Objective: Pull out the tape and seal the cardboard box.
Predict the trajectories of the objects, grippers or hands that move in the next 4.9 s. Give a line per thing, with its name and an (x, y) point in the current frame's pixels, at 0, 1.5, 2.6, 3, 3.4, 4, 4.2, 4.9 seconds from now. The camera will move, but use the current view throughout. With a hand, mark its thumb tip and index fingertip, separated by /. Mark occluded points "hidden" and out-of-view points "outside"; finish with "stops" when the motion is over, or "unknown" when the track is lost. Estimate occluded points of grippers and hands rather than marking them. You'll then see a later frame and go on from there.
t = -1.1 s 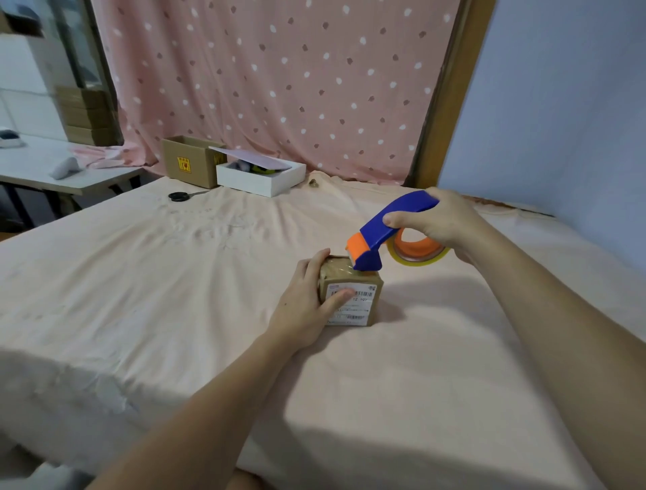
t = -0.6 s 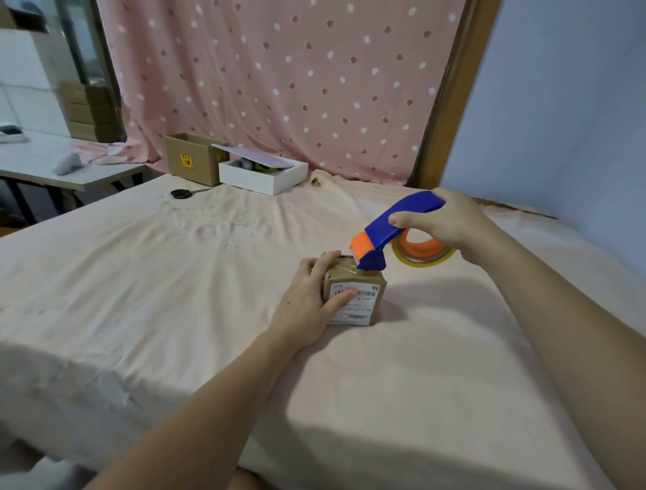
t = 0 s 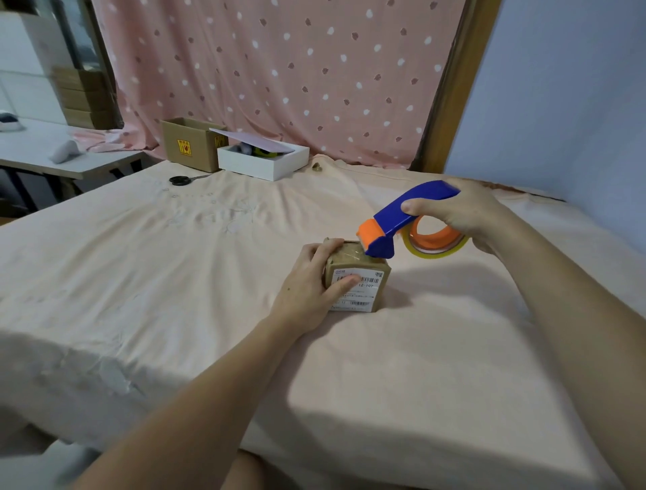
blue and orange tape dispenser: (414, 220) (402, 214) (407, 220) (427, 226) (421, 221) (427, 223) (424, 222) (443, 239)
small cardboard box with white label: (357, 278) (364, 281) (362, 284) (358, 279) (364, 284) stops
left hand: (354, 275)/(342, 240) (392, 272)/(362, 236) (381, 279)/(358, 241) (379, 278)/(350, 249) (395, 273)/(362, 256) (392, 269)/(368, 246) (388, 267)/(364, 249) (390, 278)/(366, 248)
right hand: (403, 199)/(421, 186) (366, 197)/(408, 192) (380, 211)/(405, 210) (403, 216)/(427, 219) (391, 202)/(423, 213) (386, 201)/(425, 205) (399, 213)/(425, 211) (423, 227)/(449, 217)

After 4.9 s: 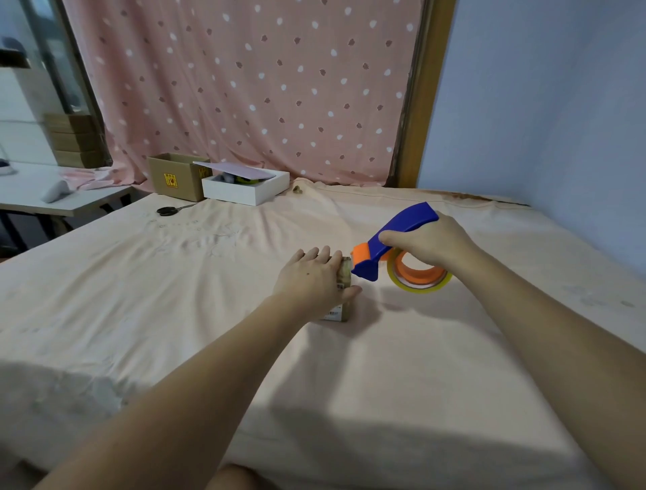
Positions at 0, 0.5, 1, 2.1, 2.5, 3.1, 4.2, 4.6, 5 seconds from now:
blue and orange tape dispenser: (400, 248) (396, 250) (401, 254) (388, 247) (373, 247) (363, 248) (418, 283) stops
small cardboard box with white label: (336, 296) (336, 296) (338, 295) (338, 296) (338, 296) (338, 297) (321, 297) stops
left hand: (356, 286)/(336, 261) (361, 290)/(338, 258) (356, 287)/(336, 263) (358, 305)/(343, 264) (358, 301)/(343, 263) (357, 305)/(338, 266) (349, 301)/(341, 283) stops
right hand: (380, 238)/(404, 228) (371, 247)/(396, 242) (384, 232)/(407, 234) (362, 253)/(387, 241) (352, 251)/(379, 233) (350, 251)/(375, 240) (392, 265)/(411, 273) (378, 274)/(410, 270) (417, 295)/(409, 267)

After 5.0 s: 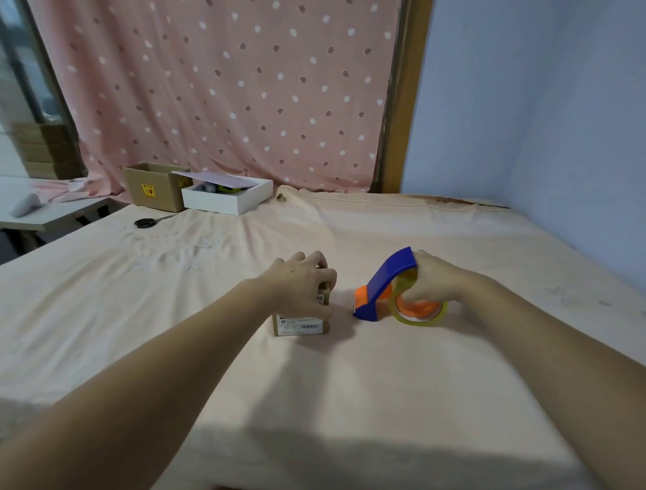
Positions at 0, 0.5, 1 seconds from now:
small cardboard box with white label: (302, 308) (300, 301) (307, 289)
left hand: (331, 311)/(325, 293) (328, 303)/(314, 231) (295, 310)/(289, 283)
right hand: (402, 303)/(393, 275) (406, 304)/(399, 274) (417, 297)/(415, 261)

